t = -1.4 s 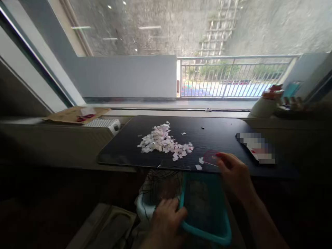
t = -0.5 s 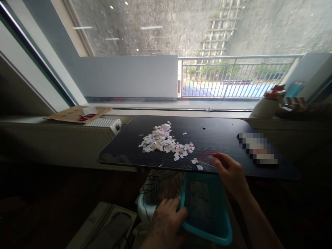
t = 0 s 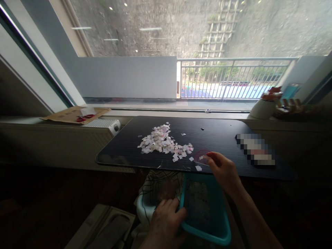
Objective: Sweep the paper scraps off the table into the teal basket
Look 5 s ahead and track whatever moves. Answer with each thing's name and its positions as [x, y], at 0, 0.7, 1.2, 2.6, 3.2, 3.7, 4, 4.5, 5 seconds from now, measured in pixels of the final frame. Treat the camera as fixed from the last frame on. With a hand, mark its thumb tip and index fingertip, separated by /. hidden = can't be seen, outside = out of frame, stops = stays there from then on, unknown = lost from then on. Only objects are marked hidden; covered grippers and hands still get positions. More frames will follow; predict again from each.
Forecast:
translucent pink protractor: [202, 158] [206, 160] [208, 167] [210, 162] [206, 161] [203, 161] [203, 163] [211, 165] [206, 165]
right hand: [209, 158]/[207, 155] [211, 158]/[209, 156] [218, 169]/[216, 166] [214, 160]/[212, 160] [212, 160]/[209, 159] [208, 161]/[205, 160] [210, 164]/[206, 162] [216, 161]/[214, 161] [215, 166]/[212, 166]

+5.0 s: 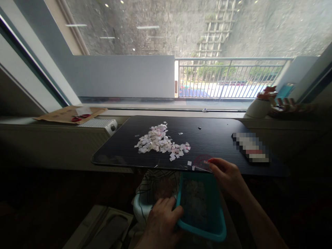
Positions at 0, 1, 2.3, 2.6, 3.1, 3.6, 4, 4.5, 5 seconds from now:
translucent pink protractor: [202, 164] [194, 162] [192, 164] [189, 167] [200, 155] [205, 157] stops
teal plastic basket: [200, 205] [202, 208] [215, 208] [211, 210] [207, 209] [203, 218] stops
left hand: [179, 223]/[181, 219] [181, 228]/[181, 220] [197, 226]/[194, 215] [191, 223]/[190, 216] [184, 229]/[184, 228] [178, 236]/[182, 230] [157, 234]/[163, 220] [146, 228]/[154, 211] [143, 236]/[150, 220]
right hand: [211, 165]/[209, 165] [200, 160]/[199, 159] [201, 166]/[198, 166] [198, 169]/[195, 170] [205, 157]/[207, 150] [169, 195]/[164, 198] [168, 203]/[166, 202] [167, 202]/[168, 201] [191, 191]/[187, 196]

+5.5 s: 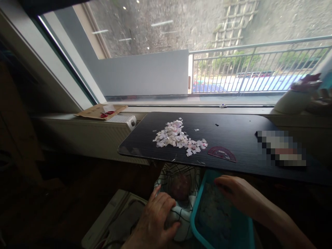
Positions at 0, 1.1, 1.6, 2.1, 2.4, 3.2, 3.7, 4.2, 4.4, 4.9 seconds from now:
translucent pink protractor: [222, 154] [209, 149] [209, 151] [201, 153] [199, 155] [202, 157] [201, 159] [206, 152] [203, 156] [204, 155]
teal plastic basket: [222, 212] hidden [214, 196] [209, 199] [202, 196] [205, 197] [202, 196] [204, 196] [204, 198] [206, 195]
right hand: [222, 187]/[214, 189] [214, 151]/[216, 147] [215, 152]/[213, 147] [210, 154]/[207, 151] [209, 154]/[205, 150] [211, 158]/[208, 154] [211, 158]/[207, 155] [214, 155]/[211, 151] [211, 156]/[209, 152] [211, 158]/[209, 153]

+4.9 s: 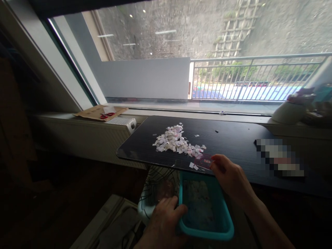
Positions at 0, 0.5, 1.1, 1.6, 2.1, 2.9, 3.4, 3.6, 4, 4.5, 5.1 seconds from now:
translucent pink protractor: [204, 163] [202, 168] [208, 157] [204, 166] [206, 155] [209, 156] [215, 160] [214, 163] [202, 159] [217, 165] [214, 161]
right hand: [212, 166]/[210, 161] [211, 168]/[209, 165] [215, 161]/[212, 157] [213, 167]/[209, 164] [212, 157]/[210, 152] [217, 160]/[214, 154] [221, 162]/[219, 156] [224, 167]/[221, 160] [210, 161]/[206, 155] [227, 167]/[224, 160] [222, 162]/[217, 155]

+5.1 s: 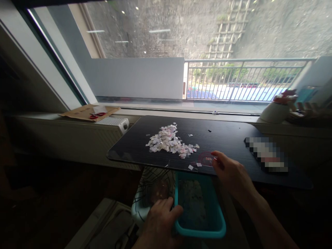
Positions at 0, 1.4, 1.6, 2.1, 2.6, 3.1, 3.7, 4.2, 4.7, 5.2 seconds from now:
translucent pink protractor: [206, 160] [210, 158] [202, 156] [201, 154] [216, 154] [220, 156] stops
right hand: [214, 160]/[209, 154] [217, 157]/[214, 150] [209, 155]/[207, 149] [208, 155]/[207, 147] [224, 154]/[225, 148] [194, 161]/[196, 163] [191, 154]/[188, 157] [201, 162]/[195, 161] [193, 152]/[188, 154] [216, 154]/[220, 147]

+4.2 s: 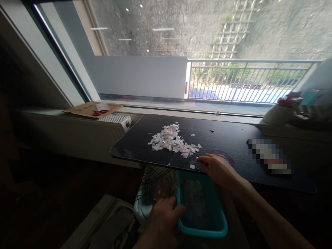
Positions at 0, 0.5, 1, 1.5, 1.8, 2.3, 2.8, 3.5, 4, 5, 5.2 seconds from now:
translucent pink protractor: [223, 157] [223, 157] [223, 157] [216, 154] [218, 156] [218, 157] [217, 154] [234, 170] [218, 162] [201, 164] [202, 162]
teal plastic basket: [201, 203] [200, 204] [200, 203] [199, 203] [200, 204] [200, 204] [200, 204] [204, 202] [211, 211] [209, 209] [209, 209]
left hand: [180, 230]/[183, 217] [176, 229]/[182, 215] [179, 229]/[182, 214] [178, 226]/[181, 212] [177, 226]/[182, 213] [179, 228]/[183, 214] [180, 228]/[183, 215] [183, 224]/[186, 214] [190, 232]/[191, 219] [191, 237]/[191, 220] [192, 235]/[191, 220]
right hand: [204, 162]/[197, 161] [196, 152]/[191, 154] [218, 154]/[223, 147] [213, 153]/[216, 149] [210, 156]/[213, 153] [216, 160]/[213, 158] [217, 156]/[211, 152] [232, 174]/[229, 170] [217, 167]/[214, 161] [207, 166]/[203, 162] [209, 165]/[205, 160]

